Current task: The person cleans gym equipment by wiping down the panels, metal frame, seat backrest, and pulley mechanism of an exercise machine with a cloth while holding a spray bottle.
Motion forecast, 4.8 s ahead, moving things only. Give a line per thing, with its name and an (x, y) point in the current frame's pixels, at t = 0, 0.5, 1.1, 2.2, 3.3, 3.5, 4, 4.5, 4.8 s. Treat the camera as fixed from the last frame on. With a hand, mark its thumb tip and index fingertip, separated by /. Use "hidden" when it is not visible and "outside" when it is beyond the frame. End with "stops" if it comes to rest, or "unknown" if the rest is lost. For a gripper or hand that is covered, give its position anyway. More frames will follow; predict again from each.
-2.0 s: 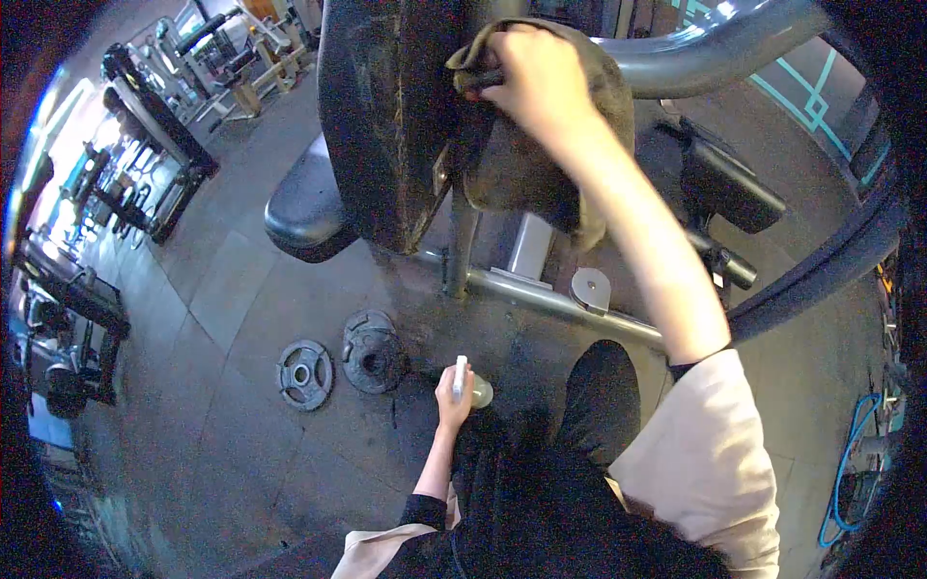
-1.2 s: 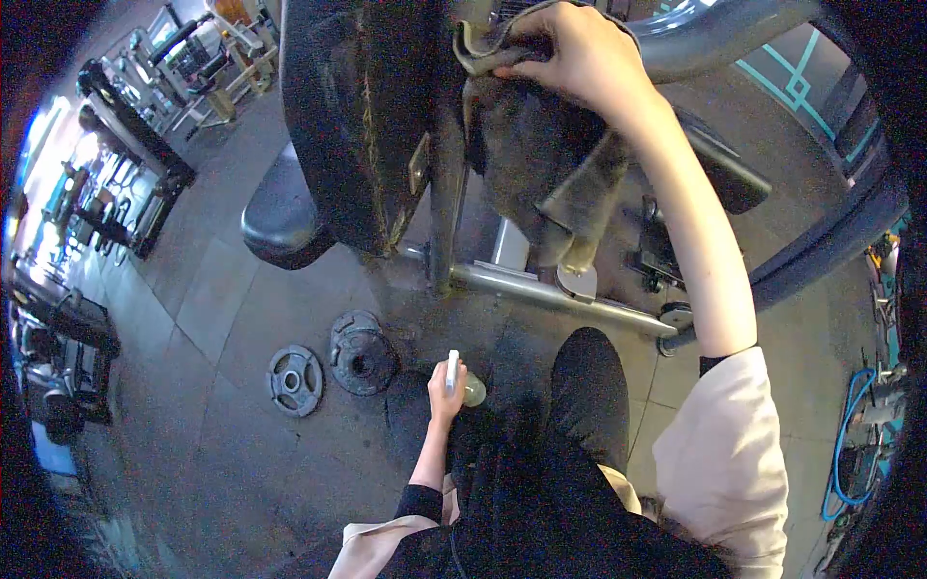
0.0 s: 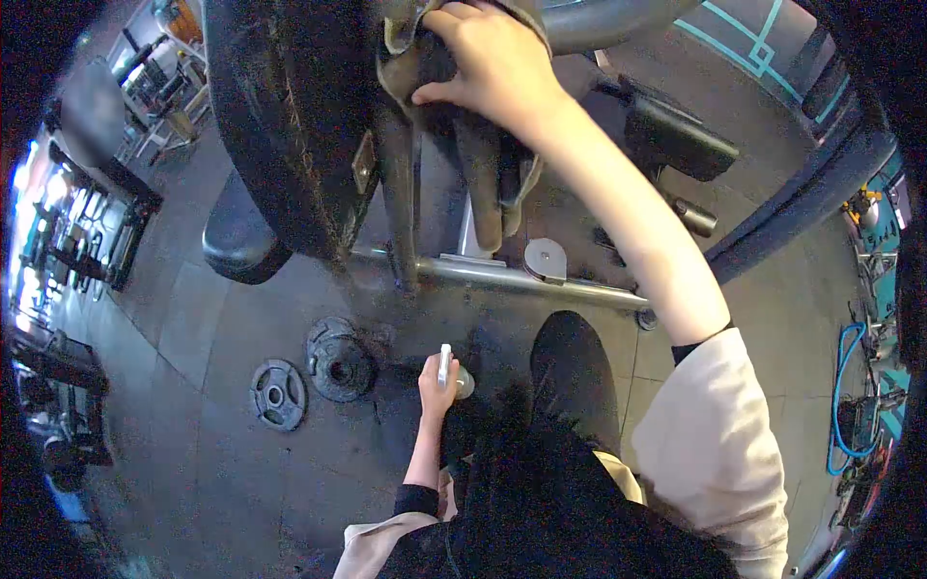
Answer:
olive-gray cleaning cloth: (471, 130) (459, 133) (442, 126) (467, 119) (440, 62) (445, 59) (407, 159) (406, 168) (419, 231)
clear spray bottle with white trigger: (455, 376) (452, 375) (449, 379) (460, 373) (446, 379) (446, 379) (442, 383) (450, 386) (421, 355)
left hand: (454, 363)/(448, 357) (452, 363)/(447, 358) (448, 365)/(442, 359) (461, 361)/(455, 355) (445, 367)/(440, 362) (446, 367)/(441, 361) (443, 370)/(436, 365) (452, 374)/(445, 367) (425, 332)/(421, 331)
right hand: (428, 78)/(436, 28) (439, 48)/(431, 24) (454, 48)/(448, 17) (412, 33)/(457, 20) outside (362, 7)/outside (406, 180)/(392, 152) (388, 142)/(417, 95) (392, 213)/(425, 176)

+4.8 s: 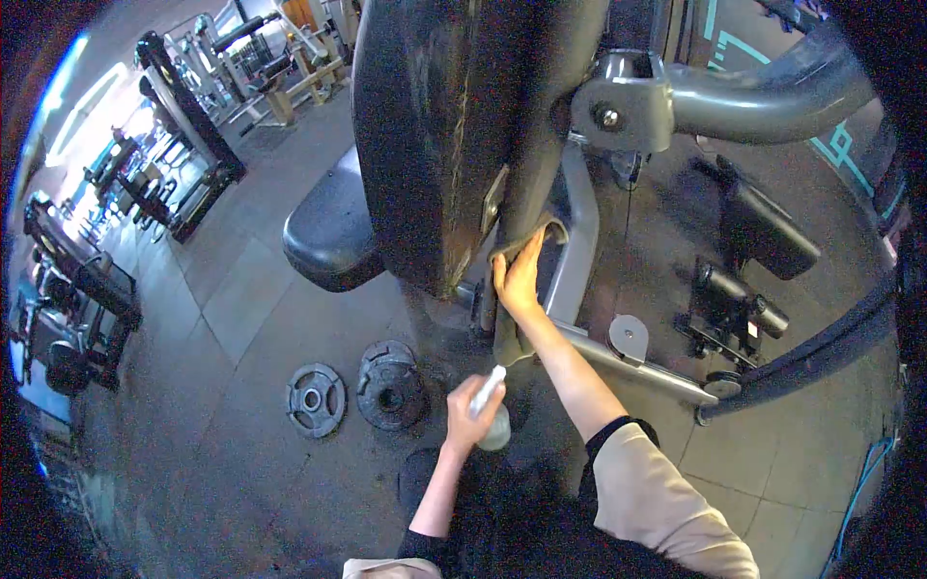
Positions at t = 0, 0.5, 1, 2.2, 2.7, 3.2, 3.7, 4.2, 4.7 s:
olive-gray cleaning cloth: (519, 282) (526, 272) (526, 292) (606, 353) (604, 361) (566, 200) (531, 251) (546, 248) (573, 262)
clear spray bottle with white trigger: (491, 411) (471, 401) (474, 386) (483, 387) (488, 393) (491, 402) (488, 400) (480, 410) (459, 375)
left hand: (501, 389)/(497, 387) (478, 374)/(474, 374) (483, 366)/(475, 365) (494, 368)/(483, 367) (503, 377)/(492, 378) (510, 384)/(493, 379) (508, 384)/(493, 381) (499, 391)/(484, 385) (476, 351)/(456, 355)
right hand: (494, 256)/(538, 227) (505, 233)/(547, 211) (496, 267)/(543, 248) (674, 336)/(641, 317) (691, 332)/(651, 308) (524, 189)/(557, 154) (490, 260)/(536, 238) (584, 205)/(563, 207) (646, 201)/(598, 166)

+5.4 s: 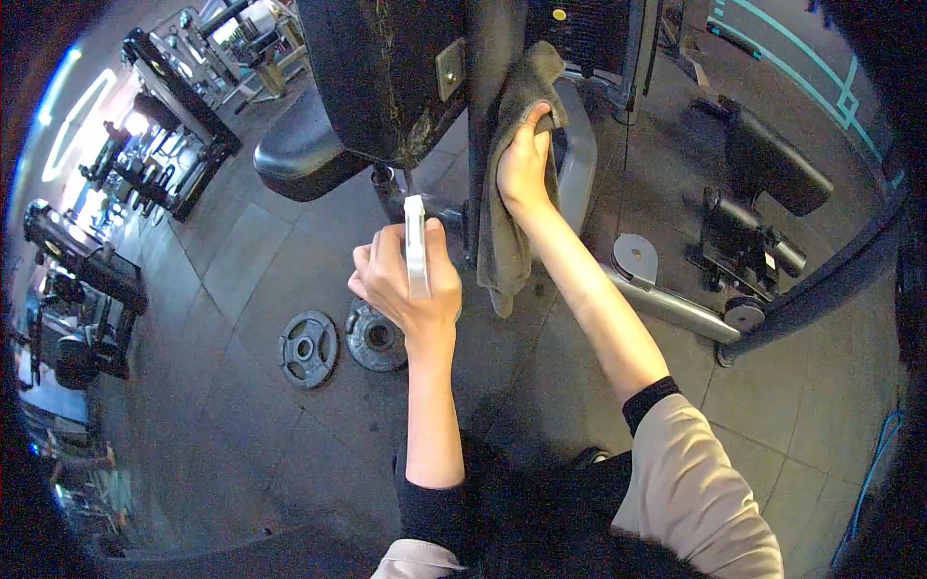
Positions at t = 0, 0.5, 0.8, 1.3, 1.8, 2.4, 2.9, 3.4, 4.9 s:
olive-gray cleaning cloth: (511, 166) (499, 114) (447, 133) (486, 119) (462, 129) (579, 94) (500, 147) (510, 144) (503, 191)
clear spray bottle with white trigger: (420, 258) (419, 260) (405, 269) (392, 266) (408, 261) (404, 264) (408, 263) (421, 258) (416, 258)
left hand: (428, 223)/(413, 230) (434, 221)/(413, 225) (414, 231)/(401, 233) (393, 230)/(385, 231) (416, 229)/(405, 229) (406, 229)/(401, 227) (415, 229)/(405, 232) (433, 224)/(422, 227) (427, 223)/(418, 225)
right hand: (545, 100)/(496, 107) (474, 86)/(442, 104) (379, 166)/(398, 124) (463, 121)/(450, 137) (435, 132)/(448, 102) (540, 30)/(583, 2) (483, 163)/(466, 131) (491, 123)/(474, 87) (510, 158)/(474, 121)

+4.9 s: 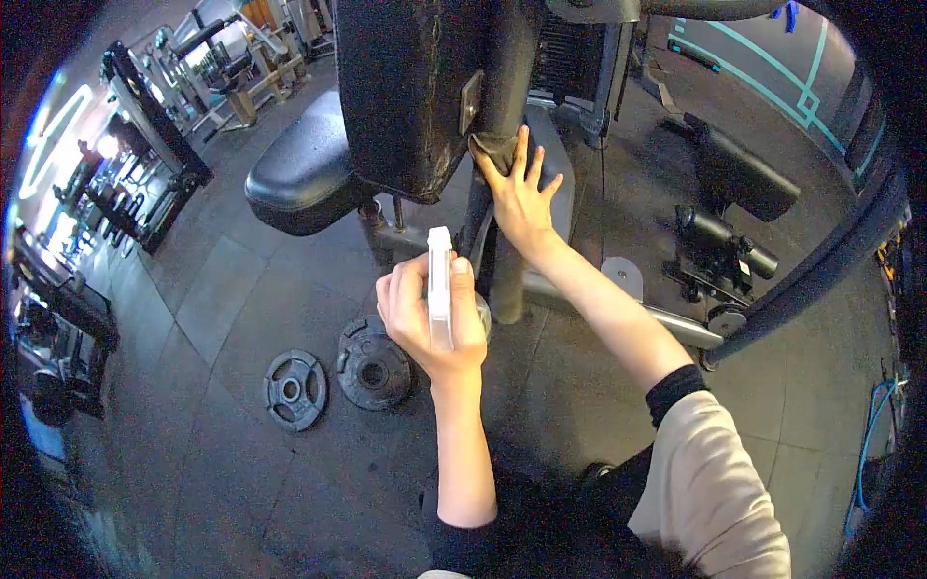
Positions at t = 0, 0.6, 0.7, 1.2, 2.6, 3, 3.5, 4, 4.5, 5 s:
olive-gray cleaning cloth: (503, 224) (533, 238) (546, 196) (538, 110) (477, 102) (460, 74) outside (427, 160) (467, 41) (421, 218)
clear spray bottle with white trigger: (449, 297) (460, 296) (462, 284) (524, 85) (457, 188) (446, 200) (268, 257) (490, 325) (509, 375) (502, 373)
left hand: (462, 261)/(448, 263) (479, 258)/(454, 257) (474, 234)/(450, 236) (498, 6)/outside (439, 54)/(340, 103) (429, 29)/(291, 112) (182, 124)/(168, 203) (519, 327)/(433, 325) (545, 365)/(470, 373) (539, 377)/(477, 374)
right hand: (507, 191)/(474, 155) (569, 197)/(547, 191) (605, 159)/(570, 149) (540, 152)/(478, 127) (410, 25)/outside (390, 16)/outside outside (337, 128)/(372, 86) outside (346, 240)/(363, 184)

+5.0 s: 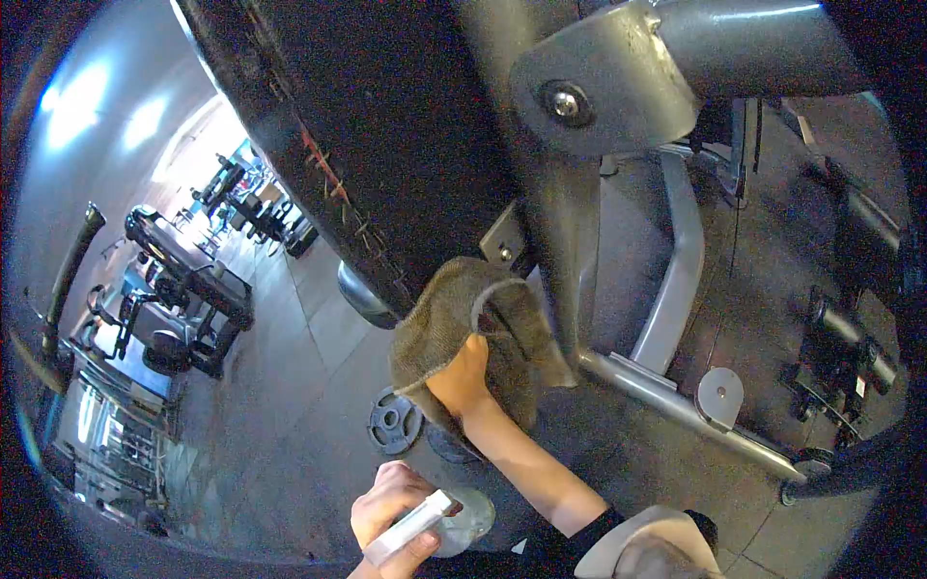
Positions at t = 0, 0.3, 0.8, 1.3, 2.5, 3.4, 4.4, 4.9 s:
olive-gray cleaning cloth: (478, 336) (485, 354) (521, 333) (506, 370) (475, 413) (440, 417) (500, 392) (511, 392)
clear spray bottle with white trigger: (437, 524) (453, 545) (468, 558) (465, 566) outside outside (434, 561) (422, 494)
left hand: (442, 546)/(435, 511) (468, 570)/(457, 534) (484, 578)/(469, 542) outside/(461, 545) outside outside (423, 571)/(417, 529) (406, 465)/(407, 454)
right hand: (404, 349)/(422, 301) (433, 358)/(453, 321) (472, 333)/(486, 298) (440, 393)/(451, 362) (462, 388)/(471, 351) (432, 401)/(447, 366) (466, 386)/(472, 353) (471, 352)/(477, 320)

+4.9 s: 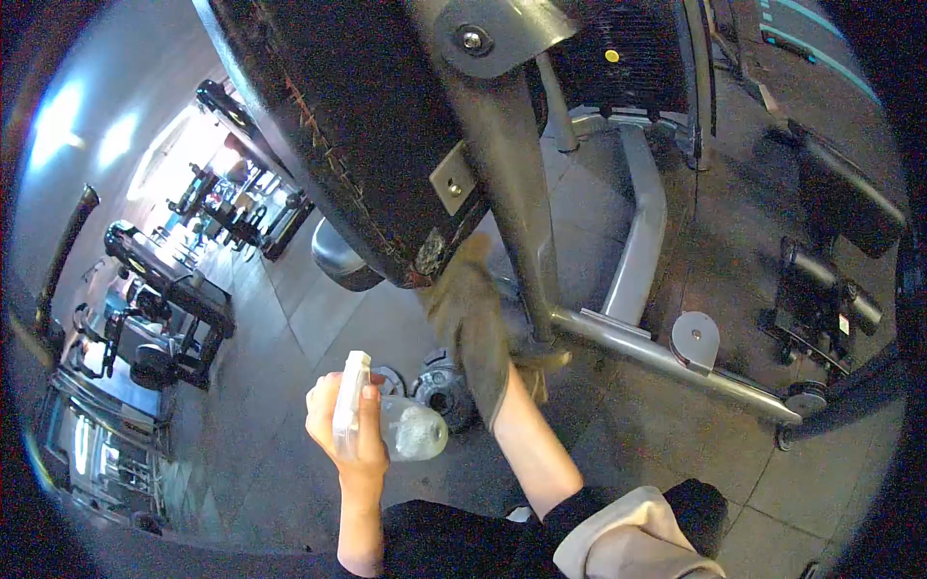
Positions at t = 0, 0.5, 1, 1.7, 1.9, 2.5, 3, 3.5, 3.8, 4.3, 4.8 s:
olive-gray cleaning cloth: (475, 330) (473, 343) (470, 345) (500, 357) (518, 344) (429, 221) (442, 275) (522, 286) (488, 294) (465, 246) (501, 271)
clear spray bottle with white trigger: (391, 423) (396, 419) (396, 409) (401, 389) (404, 388) (368, 444) (380, 457) (396, 464) (412, 454) (403, 454) (415, 444)
left hand: (372, 389)/(375, 384) (388, 385)/(383, 380) (382, 380)/(378, 371) (384, 358)/(384, 351) (386, 356)/(387, 350) (318, 433)/(329, 403) (340, 453)/(346, 426) (361, 463)/(369, 435) (386, 442)/(387, 420) (372, 443)/(378, 420) (391, 430)/(379, 403)
right hand: (432, 292)/(437, 264) (449, 288)/(449, 263) (442, 316)/(433, 293) (473, 346)/(478, 308) (475, 343)/(479, 303) (337, 265)/(315, 214) (382, 286)/(367, 259) (469, 298)/(468, 269) (401, 299)/(403, 260) (423, 269)/(422, 241) (465, 253)/(472, 222)

